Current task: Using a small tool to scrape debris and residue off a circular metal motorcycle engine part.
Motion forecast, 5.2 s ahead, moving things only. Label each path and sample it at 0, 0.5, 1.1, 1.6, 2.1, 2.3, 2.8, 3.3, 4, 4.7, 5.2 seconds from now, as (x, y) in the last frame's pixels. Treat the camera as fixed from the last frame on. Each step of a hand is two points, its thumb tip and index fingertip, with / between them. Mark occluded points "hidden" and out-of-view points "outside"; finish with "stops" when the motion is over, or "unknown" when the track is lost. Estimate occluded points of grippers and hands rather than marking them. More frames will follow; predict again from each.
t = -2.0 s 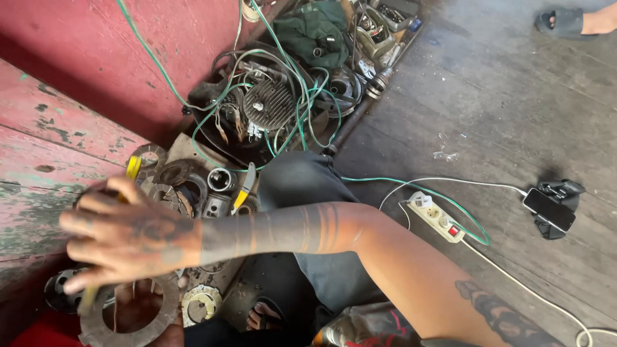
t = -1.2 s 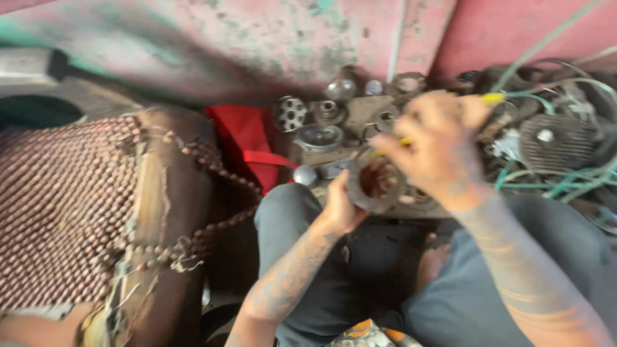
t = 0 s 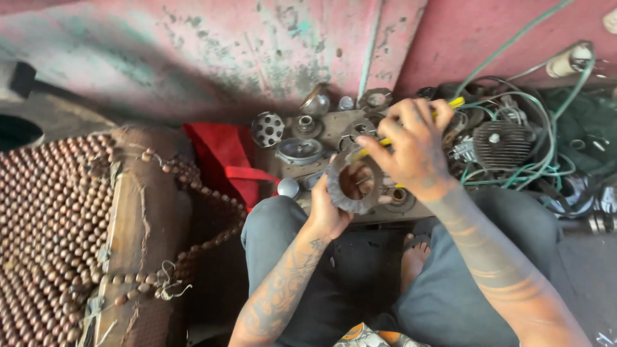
circular metal clutch plate ring: (356, 181) (371, 183) (375, 181) (371, 185) (365, 187) (364, 187) (357, 185) (376, 186) (362, 188) stops
small yellow-handled wire brush: (405, 130) (412, 128) (415, 125) (398, 139) (388, 151) (409, 136) (411, 132) (396, 145) (413, 132) (407, 137) (401, 137)
left hand: (337, 152)/(368, 162) (354, 159)/(379, 172) (358, 159)/(380, 176) (352, 165)/(379, 174) (351, 160)/(378, 165) (347, 171)/(369, 176) (338, 163)/(354, 178) (354, 165)/(377, 171) (344, 171)/(370, 169) (339, 168)/(365, 171) (340, 165)/(369, 165)
right hand: (352, 145)/(383, 146) (362, 139)/(391, 139) (362, 137)/(392, 138) (354, 149)/(383, 147) (350, 160)/(379, 155) (359, 151)/(388, 147) (364, 144)/(390, 140) (361, 156)/(378, 149) (369, 146)/(382, 143) (359, 155)/(384, 151) (363, 153)/(379, 149)

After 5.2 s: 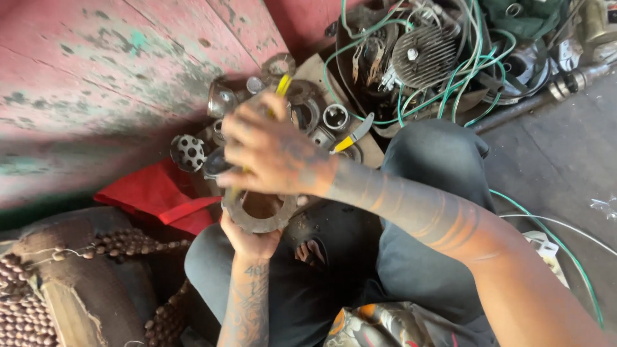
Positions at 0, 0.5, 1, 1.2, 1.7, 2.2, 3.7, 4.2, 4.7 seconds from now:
circular metal clutch plate ring: (260, 200) (271, 201) (265, 201) (264, 199) (265, 197) (264, 202) (171, 232) (241, 176) (251, 188)
small yellow-handled wire brush: (258, 138) (267, 146) (255, 134) (255, 131) (257, 141) (256, 150) (258, 171) (228, 206) (241, 196)
left hand: (223, 191)/(256, 174) (245, 190)/(263, 172) (240, 189)/(261, 171) (240, 187)/(260, 168) (244, 185)/(261, 169) (239, 192)/(266, 175) (113, 232)/(161, 198) (192, 184)/(229, 151) (202, 188)/(242, 159)
right hand: (215, 184)/(245, 161) (235, 175)/(258, 158) (223, 167)/(244, 147) (223, 165)/(244, 148) (228, 168)/(248, 156) (221, 186)/(243, 166) (254, 170)/(260, 166) (211, 209)/(207, 206) (228, 202)/(221, 199)

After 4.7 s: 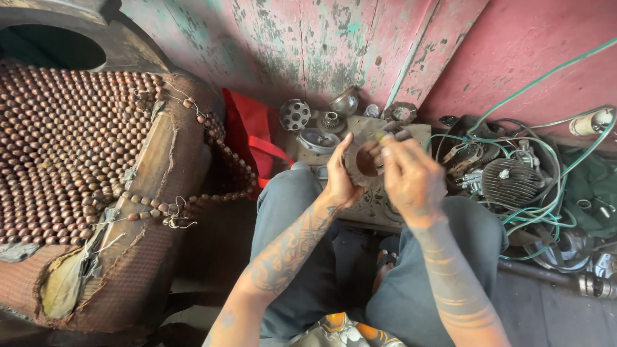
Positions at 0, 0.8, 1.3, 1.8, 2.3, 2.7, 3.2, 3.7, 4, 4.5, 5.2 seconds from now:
small yellow-handled wire brush: (395, 151) (386, 158) (393, 158) (392, 156) (397, 157) (390, 165) (391, 160) (398, 162) (404, 157) (391, 170) (404, 161)
left hand: (347, 133)/(378, 139) (354, 128)/(383, 145) (355, 134)/(384, 146) (345, 133)/(372, 143) (358, 131)/(371, 151) (364, 135)/(373, 154) (356, 133)/(370, 148) (357, 129)/(379, 141) (366, 124)/(387, 141) (354, 137)/(370, 146) (356, 126)/(370, 155)
right hand: (384, 149)/(379, 144) (382, 152)/(377, 149) (380, 155)/(376, 151) (377, 152)/(372, 148) (381, 152)/(375, 150) (375, 155)/(369, 154) (375, 153)/(371, 150) (388, 151)/(380, 143) (387, 150)/(383, 147) (378, 152)/(375, 157) (385, 150)/(378, 148)

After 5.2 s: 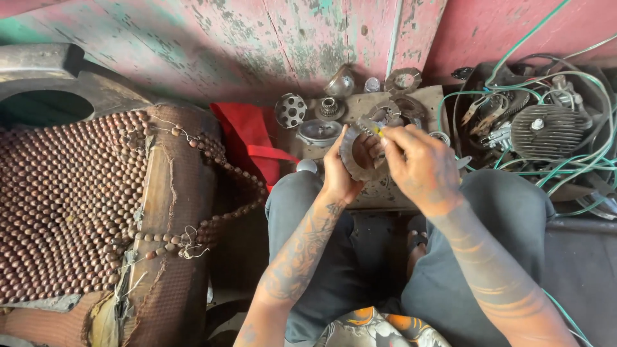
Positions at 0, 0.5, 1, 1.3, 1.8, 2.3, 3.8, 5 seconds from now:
circular metal clutch plate ring: (365, 151) (374, 159) (375, 155) (373, 159) (382, 155) (387, 159) (380, 161) (379, 160)
small yellow-handled wire brush: (405, 151) (407, 153) (412, 150) (412, 152) (395, 157) (423, 132) (416, 138) (429, 129)
left hand: (345, 122)/(366, 150) (362, 136)/(370, 160) (362, 136)/(374, 145) (365, 127)/(381, 141) (368, 141)/(383, 151) (377, 135)/(399, 139) (372, 138)/(391, 143) (371, 132)/(389, 142)
right hand: (382, 143)/(373, 141) (384, 145)/(379, 144) (386, 142)/(381, 145) (392, 139)/(389, 137) (381, 148)/(376, 143) (393, 144)/(388, 138) (390, 145)/(386, 143) (398, 139)/(393, 136)

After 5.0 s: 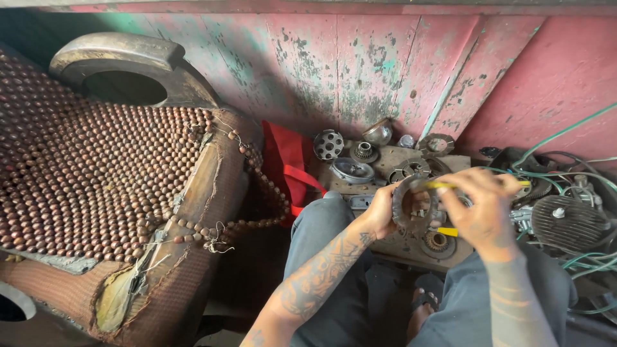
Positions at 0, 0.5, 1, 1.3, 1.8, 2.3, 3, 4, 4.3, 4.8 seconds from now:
small yellow-handled wire brush: (470, 185) (442, 194) (457, 192) (457, 191) (475, 187) (468, 188) (452, 192) (464, 187) (464, 185) (447, 191)
left hand: (414, 176)/(428, 190) (406, 176)/(411, 195) (405, 183)/(412, 195) (408, 181)/(413, 195) (409, 176)/(423, 188) (407, 177)/(418, 192) (408, 180)/(413, 193) stops
right hand: (440, 188)/(436, 184) (423, 196)/(419, 192) (424, 193)/(422, 189) (427, 194)/(425, 189) (438, 186)/(434, 182) (435, 190)/(432, 183) (424, 192)/(420, 186) (433, 188)/(427, 184) (433, 187)/(430, 182) (424, 190)/(421, 188)

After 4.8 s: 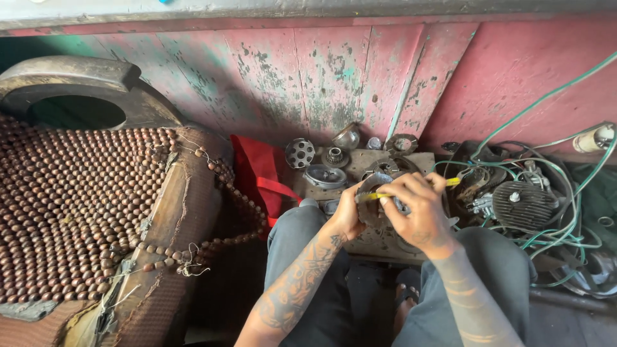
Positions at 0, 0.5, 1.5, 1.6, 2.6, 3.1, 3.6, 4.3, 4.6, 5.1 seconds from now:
circular metal clutch plate ring: (379, 200) (383, 204) (382, 208) (381, 208) (369, 206) (370, 210) (378, 210) (379, 210) (379, 207) (370, 205)
small yellow-handled wire brush: (409, 190) (429, 183) (427, 182) (440, 178) (401, 189) (432, 183) (418, 184) stops
left hand: (374, 181)/(377, 196) (376, 182)/(380, 196) (376, 189)/(398, 187) (374, 190)/(392, 194) (366, 193)/(378, 190) (364, 190)/(380, 187) (370, 187)/(382, 201) (372, 184)/(371, 202) (374, 180)/(373, 201) (362, 183)/(375, 186)
right hand: (389, 191)/(385, 190) (397, 191)/(392, 187) (408, 184)/(398, 186) (416, 183)/(405, 184) (386, 191)/(378, 192) (408, 188)/(400, 189) (395, 191)/(393, 186) (395, 190)/(392, 186) (390, 191)/(387, 185) (393, 187)/(389, 180)

